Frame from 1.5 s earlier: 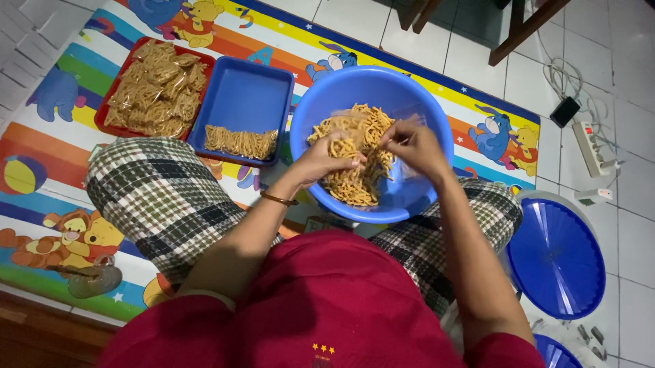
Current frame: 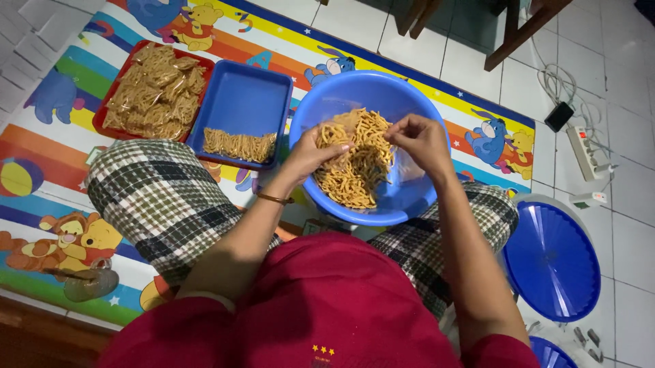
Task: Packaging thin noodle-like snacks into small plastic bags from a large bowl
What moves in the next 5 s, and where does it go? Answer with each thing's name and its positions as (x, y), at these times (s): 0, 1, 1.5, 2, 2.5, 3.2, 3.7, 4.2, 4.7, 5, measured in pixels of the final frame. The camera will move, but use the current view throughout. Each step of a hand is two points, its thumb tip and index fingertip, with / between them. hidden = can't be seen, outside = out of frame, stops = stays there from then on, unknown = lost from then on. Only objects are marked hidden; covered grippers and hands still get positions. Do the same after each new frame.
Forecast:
small clear plastic bag of noodle snacks: (346, 137) (358, 168) (358, 179) (360, 183) (352, 215) (351, 206) (350, 208) (355, 211) (355, 205) (357, 210)
left hand: (347, 150)/(338, 128) (360, 183)/(362, 158) (364, 191)/(365, 165) (371, 188)/(371, 170) (362, 195)/(369, 195) (362, 189)/(369, 180) (355, 196)/(361, 186) (361, 200)/(373, 186) (359, 197)/(359, 190) (363, 200)/(357, 199)
right hand: (387, 139)/(387, 133) (372, 139)/(373, 150) (369, 166)/(372, 165) (375, 168)/(375, 169) (360, 190)/(355, 198) (379, 169)/(373, 139) (362, 173)/(371, 175) (388, 168)/(400, 169) (530, 238)/(557, 211) (383, 215)/(390, 186)

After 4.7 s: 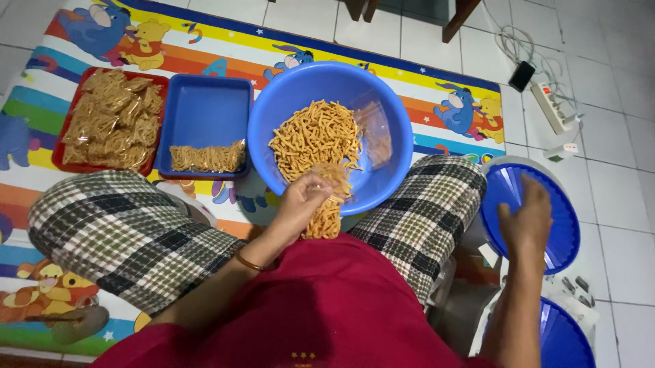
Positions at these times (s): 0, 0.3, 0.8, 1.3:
right hand: (504, 208)/(525, 177) (353, 209)/(356, 179) (346, 194)/(338, 201) (332, 204)/(333, 199)

